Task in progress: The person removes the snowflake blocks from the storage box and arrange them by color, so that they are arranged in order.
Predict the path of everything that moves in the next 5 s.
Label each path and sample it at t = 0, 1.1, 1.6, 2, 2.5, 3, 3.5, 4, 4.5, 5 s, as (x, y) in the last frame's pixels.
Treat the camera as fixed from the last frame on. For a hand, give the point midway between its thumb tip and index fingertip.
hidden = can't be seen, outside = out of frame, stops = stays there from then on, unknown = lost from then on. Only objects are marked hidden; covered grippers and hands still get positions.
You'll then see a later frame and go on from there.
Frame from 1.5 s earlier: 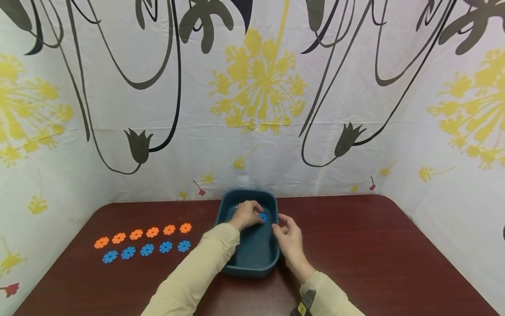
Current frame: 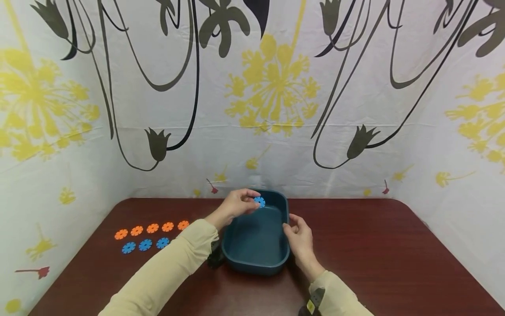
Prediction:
blue snowflake block: (260, 203) (220, 214) (199, 221) (182, 227) (161, 231) (139, 234) (117, 240) (111, 245) stops
left hand: (265, 201) (224, 212) (203, 218) (185, 223) (164, 229) (142, 232) (121, 238) (114, 242) stops

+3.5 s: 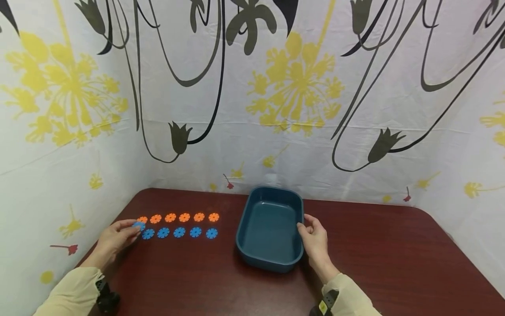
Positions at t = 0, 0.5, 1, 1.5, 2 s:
left hand: (143, 225) (136, 228) (134, 231) stops

